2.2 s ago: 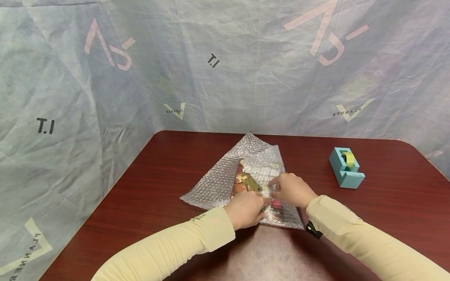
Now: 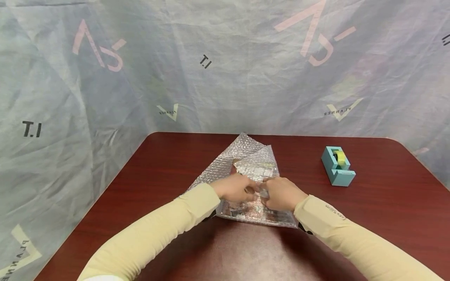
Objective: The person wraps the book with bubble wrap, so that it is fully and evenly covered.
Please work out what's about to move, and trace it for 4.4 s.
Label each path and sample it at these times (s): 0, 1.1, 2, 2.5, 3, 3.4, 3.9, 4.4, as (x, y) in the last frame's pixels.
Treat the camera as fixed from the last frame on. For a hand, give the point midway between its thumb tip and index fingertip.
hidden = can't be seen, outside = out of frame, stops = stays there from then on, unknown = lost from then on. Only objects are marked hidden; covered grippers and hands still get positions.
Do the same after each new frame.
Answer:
bubble wrap sheet: (243, 178) (247, 178) (248, 184) stops
left hand: (258, 196) (232, 147) (240, 157) (241, 165) (247, 157) (246, 145) (256, 166) (256, 174)

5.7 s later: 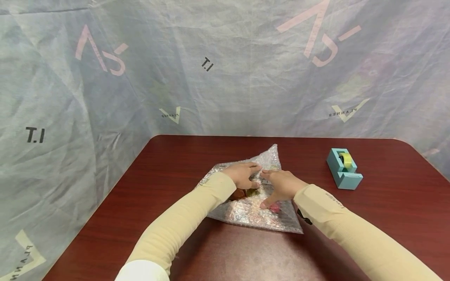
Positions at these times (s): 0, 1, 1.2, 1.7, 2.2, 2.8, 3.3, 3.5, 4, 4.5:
left hand: (262, 176) (253, 175) (241, 174) (191, 184) (186, 194) (201, 182) (233, 176) (246, 180) (262, 194) (264, 198)

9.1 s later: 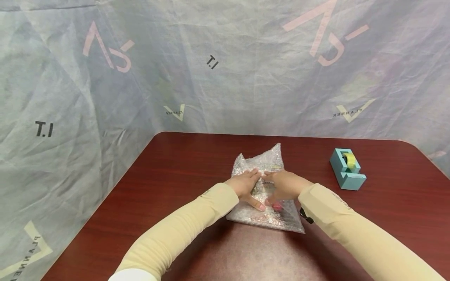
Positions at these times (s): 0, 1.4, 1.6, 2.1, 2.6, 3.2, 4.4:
right hand: (264, 190) (267, 185) stops

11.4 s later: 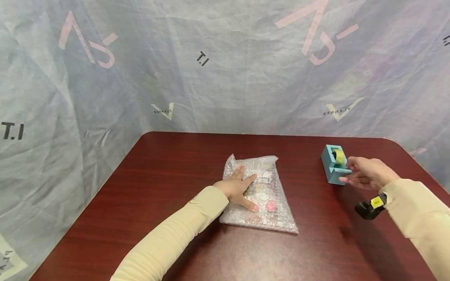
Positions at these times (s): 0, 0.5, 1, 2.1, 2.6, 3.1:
light blue tape dispenser: hidden hidden (334, 164) (321, 164) stops

